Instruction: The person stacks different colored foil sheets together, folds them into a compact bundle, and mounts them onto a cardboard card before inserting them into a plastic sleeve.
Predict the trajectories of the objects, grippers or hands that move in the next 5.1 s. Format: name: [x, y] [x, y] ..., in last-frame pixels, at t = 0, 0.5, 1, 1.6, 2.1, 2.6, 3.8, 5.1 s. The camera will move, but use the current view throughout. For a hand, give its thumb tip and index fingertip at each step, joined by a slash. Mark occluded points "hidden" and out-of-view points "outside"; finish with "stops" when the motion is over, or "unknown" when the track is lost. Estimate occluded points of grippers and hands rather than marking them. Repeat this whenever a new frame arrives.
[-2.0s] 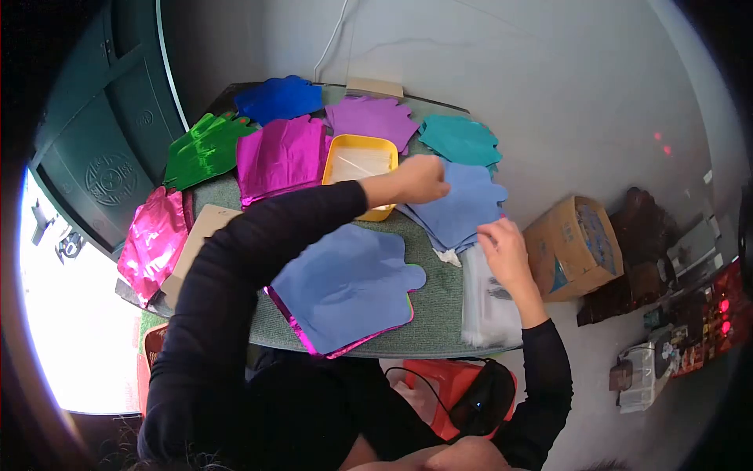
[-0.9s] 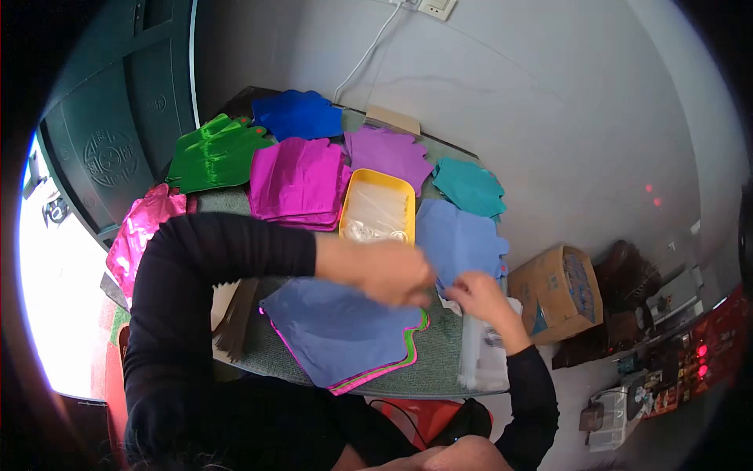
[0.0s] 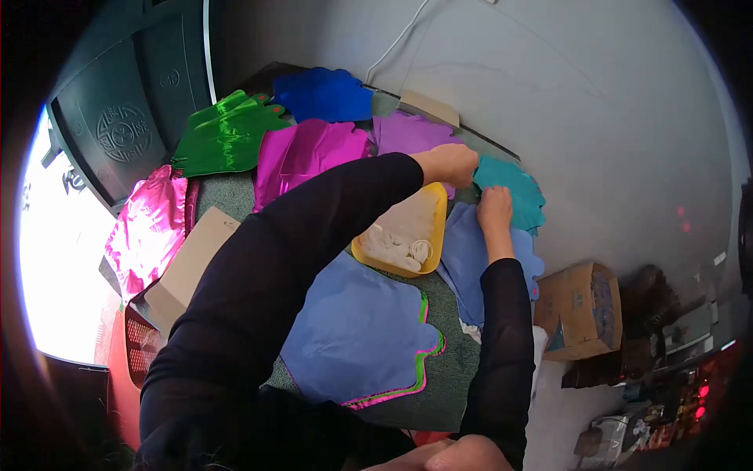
teal foil sheet: [512, 190] [513, 187] [559, 172] [570, 219] [512, 153] [453, 141] hidden hidden
purple foil sheet: [412, 134] [412, 134] [412, 134] [412, 134] [412, 134] [417, 136] [520, 128] [496, 167]
left hand: [461, 176]/[459, 173] [470, 197]/[473, 190] [471, 206]/[475, 204] [413, 144]/[423, 142] [382, 169]/[390, 162] [409, 147]/[413, 144] [396, 152]/[406, 149] [300, 118]/[302, 118]
right hand: [482, 196]/[485, 197] [491, 189]/[499, 198] [580, 185]/[590, 180] [597, 199]/[594, 188] [488, 161]/[481, 154] [430, 155]/[430, 150] [564, 147]/[559, 147] [534, 155]/[528, 147]

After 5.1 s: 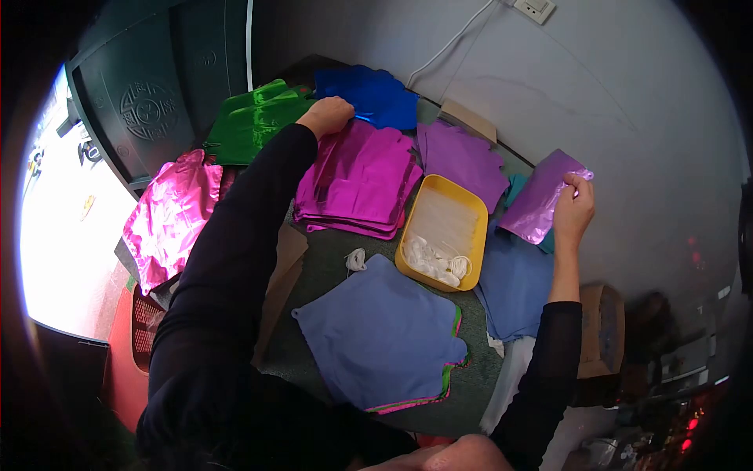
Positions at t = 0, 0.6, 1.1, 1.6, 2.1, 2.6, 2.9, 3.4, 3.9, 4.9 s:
stack of multicolored foil sheets with pink outer layer: [376, 333] [376, 333] [376, 333] [376, 333] [376, 333] [376, 333] [376, 333] [376, 333] [381, 342] [382, 356]
teal foil sheet: hidden hidden [571, 136] [571, 241] hidden hidden hidden [389, 342] [382, 342] [382, 354]
purple foil sheet: [544, 197] [537, 201] [537, 224] [589, 279] [556, 345] [527, 387] [512, 404] hidden hidden hidden
dark blue foil sheet: [367, 97] [384, 98] [402, 263] [425, 364] [439, 388] [510, 381] [465, 373] [323, 362] hidden hidden
left hand: [344, 116]/[345, 117] [379, 84]/[379, 82] [445, 247]/[449, 240] [486, 317]/[471, 309] [489, 351]/[525, 302] [523, 362]/[533, 356] [370, 328]/[400, 296] [285, 343]/[306, 290] [290, 342]/[309, 281] [293, 334]/[316, 295]
right hand: [573, 186]/[568, 177] [565, 190]/[559, 181] [605, 207]/[593, 194] [582, 345]/[560, 337] [527, 395]/[555, 348] [509, 424]/[534, 387] [508, 413]/[522, 410] [414, 391]/[412, 383] [452, 398]/[477, 345] [446, 407]/[467, 367]

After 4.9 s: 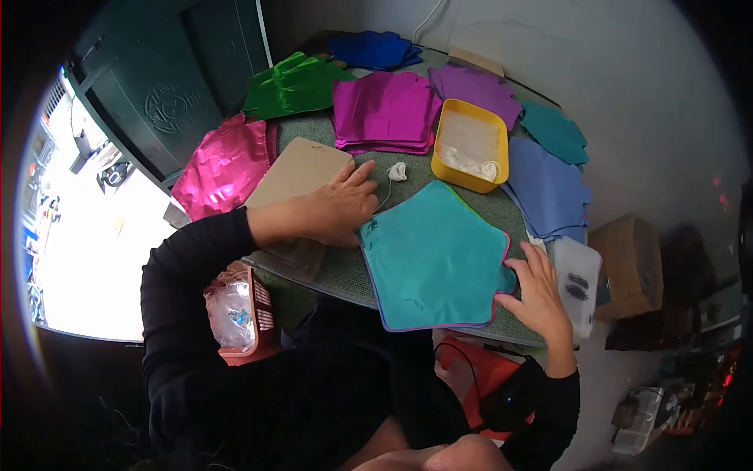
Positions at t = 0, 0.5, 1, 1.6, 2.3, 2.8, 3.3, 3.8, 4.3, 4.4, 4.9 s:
stack of multicolored foil sheets with pink outer layer: [433, 259] [432, 259] [432, 259] [432, 259] [436, 256] [436, 259] [443, 264] [438, 259] [432, 246] [431, 242] [427, 247]
teal foil sheet: [433, 257] [432, 257] [432, 257] [432, 257] [435, 254] [436, 259] [443, 263] [438, 257] [435, 235] [434, 229] [430, 221]
left hand: [348, 242]/[365, 202] [356, 207]/[393, 197] [369, 186]/[376, 186] [383, 156]/[382, 153] [351, 222]/[364, 198] [355, 223]/[361, 207] [370, 268]/[395, 259] [376, 274]/[396, 267] [385, 285]/[387, 272] [388, 278]/[387, 267] [386, 264]/[380, 259]
right hand: [501, 305]/[513, 259] [499, 309]/[514, 263] [499, 309]/[513, 264] [498, 310]/[513, 264] [501, 300]/[514, 264] [501, 299]/[515, 266] [502, 304]/[520, 268] [410, 322]/[412, 305] [434, 277]/[437, 277] [436, 272]/[440, 273] [469, 294]/[477, 296]

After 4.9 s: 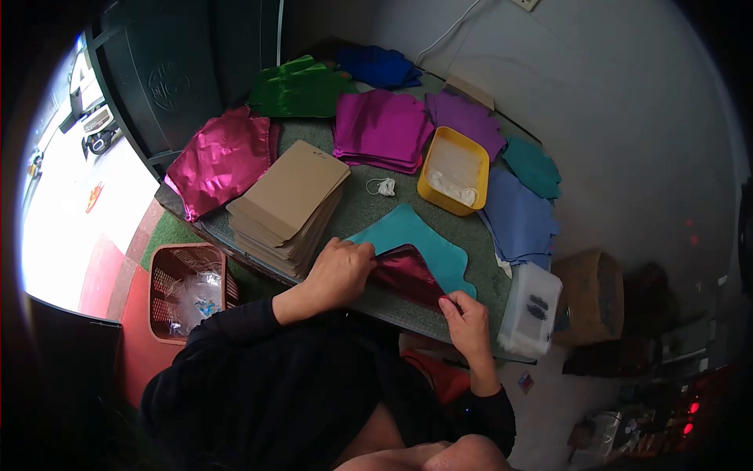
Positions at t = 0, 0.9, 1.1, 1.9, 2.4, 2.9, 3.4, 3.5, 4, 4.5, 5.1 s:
stack of multicolored foil sheets with pink outer layer: [407, 258] [403, 257] [402, 256] [400, 261] [400, 262] [402, 266] [409, 271] [407, 272] [404, 272] [410, 276] [416, 248]
left hand: [370, 269]/[366, 264] [381, 279]/[391, 265] [381, 287]/[390, 276] [385, 277]/[399, 265] [385, 276]/[399, 265] [386, 279]/[390, 271] [378, 274]/[377, 270] [378, 258]/[378, 253] [373, 276]/[396, 252] [388, 267]/[394, 252] [400, 248]/[399, 237]
right hand: [441, 303]/[448, 306] [438, 283]/[447, 289] [441, 287]/[451, 283] [433, 236]/[436, 215] [422, 235]/[424, 225] [415, 266]/[413, 248] [406, 273]/[409, 255] [405, 273]/[408, 256] [397, 283]/[419, 263] [428, 293]/[469, 281] [489, 272]/[517, 254]

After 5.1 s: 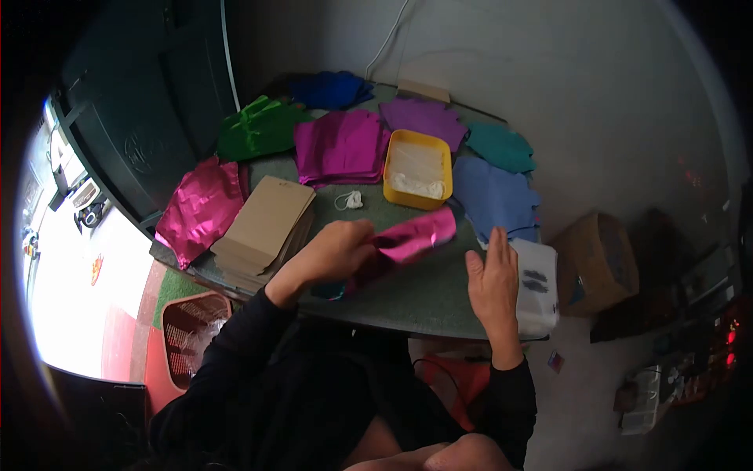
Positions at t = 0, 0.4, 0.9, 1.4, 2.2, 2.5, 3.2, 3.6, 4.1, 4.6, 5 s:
stack of multicolored foil sheets with pink outer layer: [388, 250] [414, 225] [402, 235] [399, 223] [397, 232] [396, 265] [401, 265] [402, 267] [417, 265] [395, 202] [385, 206]
left hand: [371, 252]/[368, 242] [389, 240]/[396, 232] [398, 254]/[407, 244] [399, 240]/[403, 229] [379, 226]/[386, 216] [373, 226]/[383, 216] [389, 231]/[397, 238] [391, 236]/[396, 244] [397, 246]/[405, 248] [382, 228]/[383, 209] [390, 230]/[395, 221]
right hand: [464, 255]/[490, 231] [454, 198]/[440, 199] [431, 200]/[423, 219] [404, 222]/[401, 226] [406, 231]/[400, 229] [408, 230]/[399, 223] [423, 226]/[402, 227] [411, 223]/[420, 245] [430, 220]/[421, 233] [406, 214]/[403, 204] [407, 217]/[416, 202]

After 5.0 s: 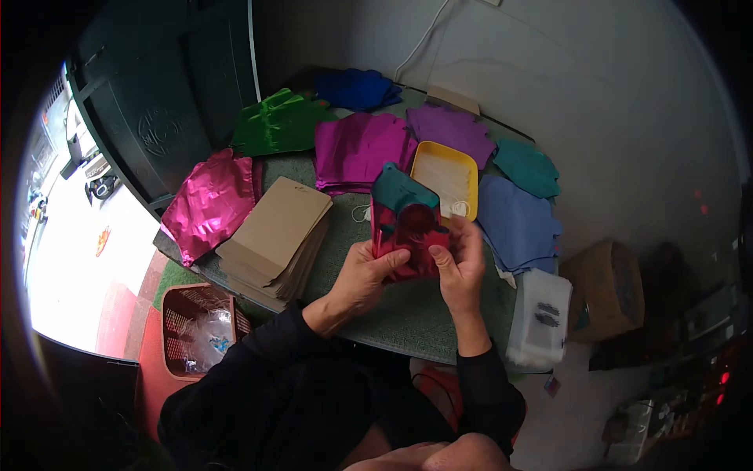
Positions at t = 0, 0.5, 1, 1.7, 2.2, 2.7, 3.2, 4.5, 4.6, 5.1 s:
stack of multicolored foil sheets with pink outer layer: [407, 230] [407, 229] [410, 235] [417, 242] [416, 253] [398, 299] [383, 349] [379, 343] [377, 342] [410, 283]
left hand: [410, 256]/[416, 247] [409, 257]/[417, 247] [410, 266]/[419, 257] [409, 262]/[422, 255] [387, 240]/[393, 241] [382, 281]/[385, 272] [369, 308]/[380, 307] [381, 320]/[383, 325] [381, 318]/[382, 323] [374, 289]/[374, 296]
right hand: [430, 245]/[440, 228] [427, 250]/[439, 244] [432, 249]/[438, 232] [441, 242]/[430, 238] [433, 251]/[424, 247] [416, 297]/[405, 284] [414, 330]/[402, 324] [408, 337]/[402, 340] [406, 336]/[404, 345] [432, 307]/[429, 292]

